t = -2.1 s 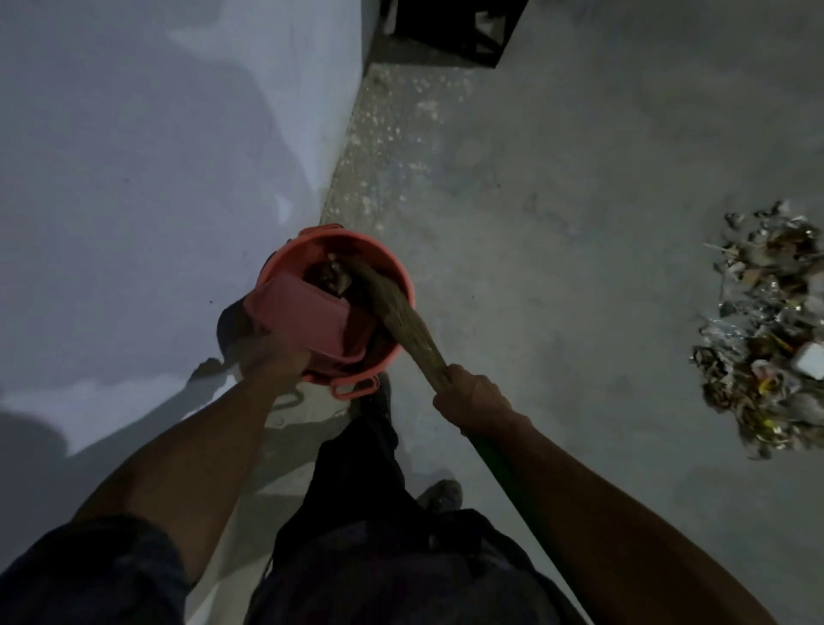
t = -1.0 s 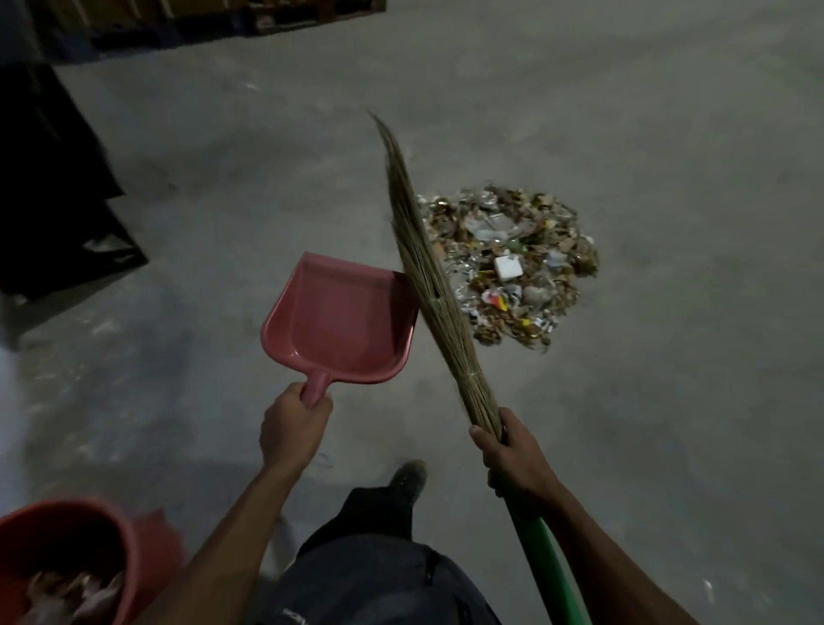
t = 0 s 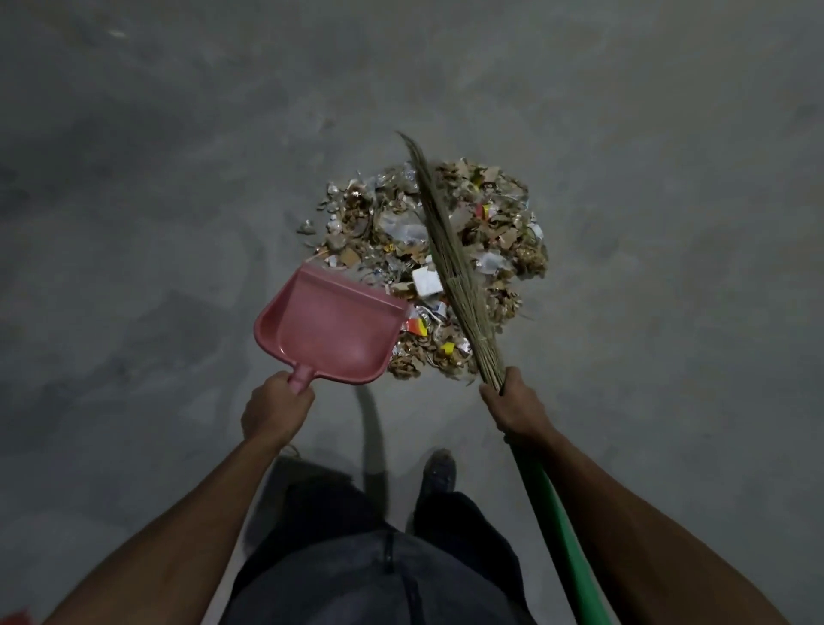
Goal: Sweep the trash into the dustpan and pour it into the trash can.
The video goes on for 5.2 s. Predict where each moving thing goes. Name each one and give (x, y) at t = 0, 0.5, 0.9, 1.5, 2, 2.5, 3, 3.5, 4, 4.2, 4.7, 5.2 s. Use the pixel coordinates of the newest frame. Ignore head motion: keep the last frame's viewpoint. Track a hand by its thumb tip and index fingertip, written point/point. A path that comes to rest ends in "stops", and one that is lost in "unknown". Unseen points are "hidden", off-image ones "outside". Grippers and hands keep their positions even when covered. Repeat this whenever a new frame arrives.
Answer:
pink plastic dustpan: (332, 326) (343, 350) (353, 380) (379, 353) (402, 313) (405, 306) (400, 316) (405, 321) (402, 310) (392, 309) (324, 358) (255, 526)
straw broom with green handle: (498, 384) (461, 375) (440, 385) (454, 366) (477, 295) (462, 277) (487, 282) (457, 318) (462, 313) (458, 316) (420, 366) (371, 480)
clump of trash with white box and yellow wrapper: (422, 290) (422, 290) (422, 290) (422, 290) (424, 296) (422, 293) (419, 296) (414, 301) (414, 281) (404, 275) (342, 297) (234, 431)
left hand: (306, 387)/(299, 398) (321, 380)/(313, 396) (340, 404)/(331, 408) (371, 373)/(368, 378) (395, 325)/(391, 331) (400, 314)/(396, 317) (391, 326)/(386, 329) (397, 330)/(395, 329) (391, 322)/(388, 323) (381, 323)/(379, 325) (306, 387)/(303, 384) (248, 576)/(242, 577)
right hand: (482, 381)/(497, 381) (449, 378)/(463, 379) (434, 388)/(442, 384) (446, 365)/(453, 362) (469, 294)/(480, 290) (469, 281)/(469, 276) (490, 289)/(492, 283) (461, 325)/(462, 318) (462, 324)/(467, 314) (461, 326)/(465, 313) (425, 382)/(431, 357) (388, 505)/(383, 464)

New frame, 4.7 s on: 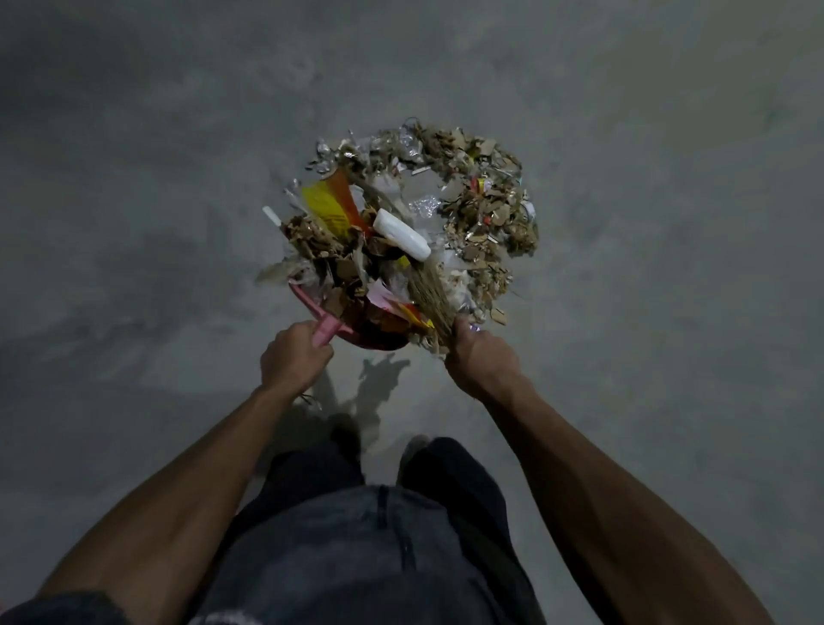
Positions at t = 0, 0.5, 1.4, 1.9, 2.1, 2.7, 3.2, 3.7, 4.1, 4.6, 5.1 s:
pink plastic dustpan: (345, 317) (285, 485) outside outside outside outside outside outside outside outside outside
straw broom with green handle: (447, 329) (409, 438) outside outside outside outside outside outside outside outside outside
clump of trash with white box and yellow wrapper: (360, 255) (256, 412) outside outside outside outside outside outside outside outside outside
left hand: (326, 346)/(323, 343) (278, 534)/(271, 536) outside outside outside outside outside outside outside outside outside
right hand: (453, 345)/(457, 321) (427, 462)/(420, 423) outside outside outside outside outside outside outside outside outside

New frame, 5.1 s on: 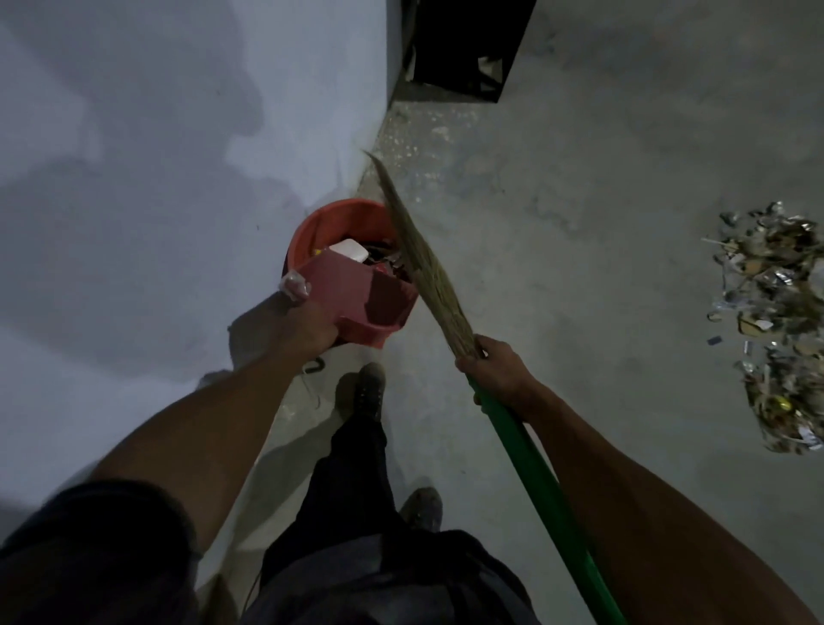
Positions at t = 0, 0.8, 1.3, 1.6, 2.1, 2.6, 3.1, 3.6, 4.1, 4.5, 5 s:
pink plastic dustpan: (350, 294) (313, 231) (321, 228) (327, 222) (319, 273) (293, 450) (282, 445) (295, 418) (339, 393) (413, 382) (496, 355)
straw broom with green handle: (469, 354) (394, 280) (403, 281) (401, 287) (445, 359) (451, 523) (354, 476) (346, 423) (445, 443) (501, 468) (564, 465)
crumpled shiny wrapper: hidden hidden hidden hidden hidden hidden hidden hidden (461, 392) (512, 395) (648, 371)
left hand: (332, 319)/(319, 315) (306, 227)/(307, 231) (311, 221)/(305, 227) (312, 222)/(308, 219) (294, 326)/(284, 345) (266, 510)/(261, 530) (254, 478)/(246, 468) (278, 445)/(272, 450) (321, 421)/(313, 424) (391, 407)/(382, 408) (477, 394)/(463, 389)
right hand: (460, 363)/(462, 350) (382, 280)/(386, 264) (393, 286)/(396, 280) (389, 287)/(393, 281) (440, 353)/(437, 361) (444, 521)/(441, 522) (346, 471)/(352, 475) (344, 417)/(343, 431) (444, 436)/(440, 447) (496, 456)/(499, 473) (561, 465)/(562, 469)

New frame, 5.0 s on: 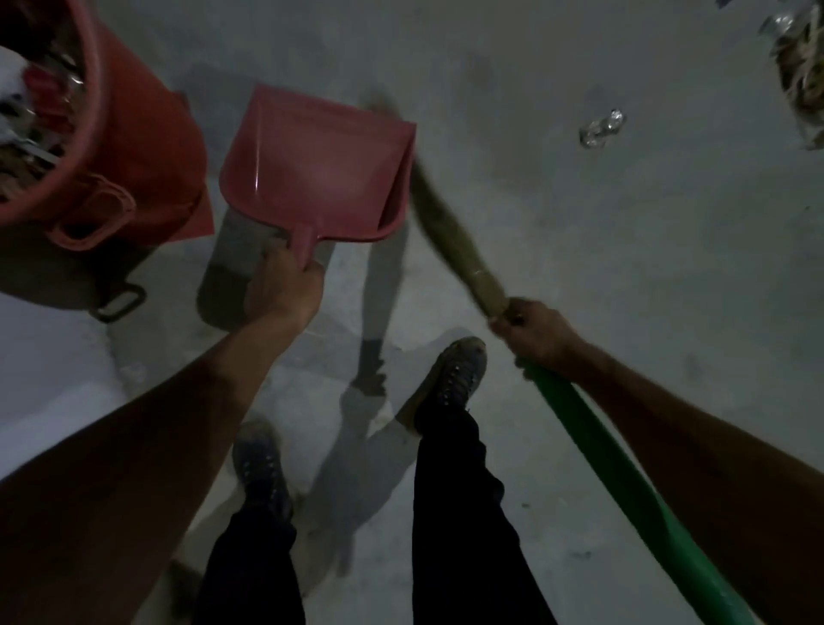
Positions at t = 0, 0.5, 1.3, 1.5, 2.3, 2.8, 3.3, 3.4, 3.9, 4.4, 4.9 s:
pink plastic dustpan: (319, 167) (331, 206) (320, 225) (345, 224) (495, 167) (684, 172) (672, 354) (656, 361) (672, 302) outside outside
straw broom with green handle: (502, 316) (532, 332) (471, 415) (530, 362) (685, 279) (722, 424) (527, 615) (499, 593) (648, 432) (799, 577) (817, 513)
left hand: (311, 259)/(293, 259) (339, 265)/(323, 273) (299, 307)/(281, 300) (322, 304)/(303, 297) (469, 237)/(452, 240) (610, 216)/(593, 206) (602, 345)/(595, 335) (589, 351)/(581, 344) (606, 298)/(594, 294) (789, 355)/(778, 349) outside/(819, 358)
right hand: (496, 320)/(500, 322) (525, 338)/(530, 342) (459, 426)/(466, 425) (507, 367)/(526, 361) (675, 273)/(683, 259) (712, 407)/(713, 402) (525, 601)/(515, 599) (499, 580)/(486, 579) (642, 419)/(642, 421) (802, 560)/(781, 562) (817, 501)/(800, 510)

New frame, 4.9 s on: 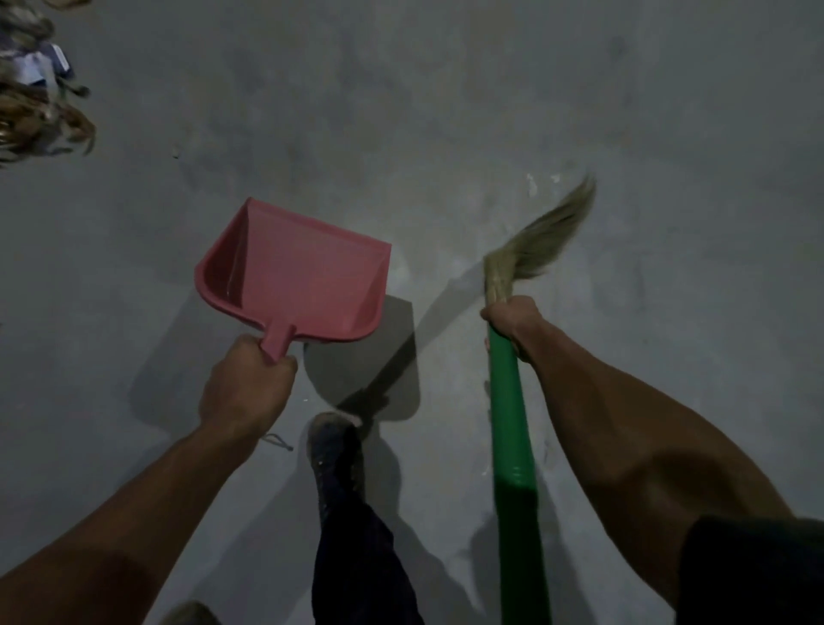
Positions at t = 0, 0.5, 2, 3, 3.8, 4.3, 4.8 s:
pink plastic dustpan: (296, 273) (231, 268) outside outside outside outside outside
straw broom with green handle: (500, 309) (413, 258) outside outside outside outside outside
left hand: (288, 355)/(276, 357) (236, 352)/(229, 368) outside outside outside outside outside
right hand: (483, 315)/(498, 316) (402, 266)/(408, 233) outside outside outside outside outside

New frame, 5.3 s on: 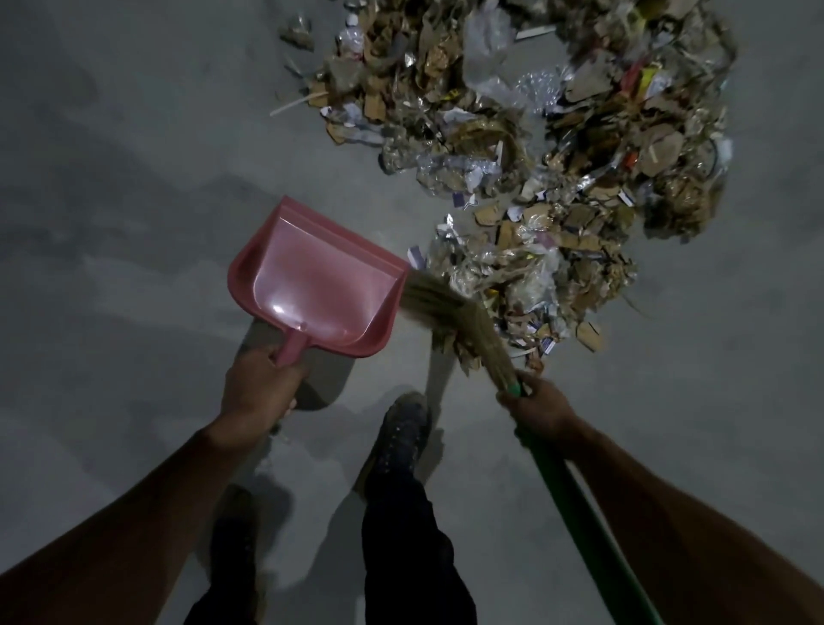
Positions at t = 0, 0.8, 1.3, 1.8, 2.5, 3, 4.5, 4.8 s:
pink plastic dustpan: (319, 280) (308, 322) (336, 309) (372, 254) (456, 170) (422, 179) (440, 212) (443, 214)
straw broom with green handle: (515, 389) (539, 448) (586, 307) (593, 357) (617, 399) (517, 264) (587, 396) (562, 358)
pile of cardboard and plastic scraps: (528, 135) (545, 175) (550, 161) (519, 85) (519, 85) (501, 76) (529, 66) (529, 66)
left hand: (302, 365)/(299, 376) (302, 400)/(286, 380) (325, 377)/(314, 368) (374, 322)/(359, 334) (404, 225)/(396, 216) (388, 219)/(373, 223) (400, 255)/(393, 255) (405, 253)/(393, 256)
right hand: (502, 396)/(504, 375) (526, 453)/(527, 434) (571, 303)/(580, 287) (573, 356)/(604, 320) (603, 389)/(603, 392) (508, 263)/(521, 263) (570, 387)/(583, 388) (549, 349)/(561, 352)

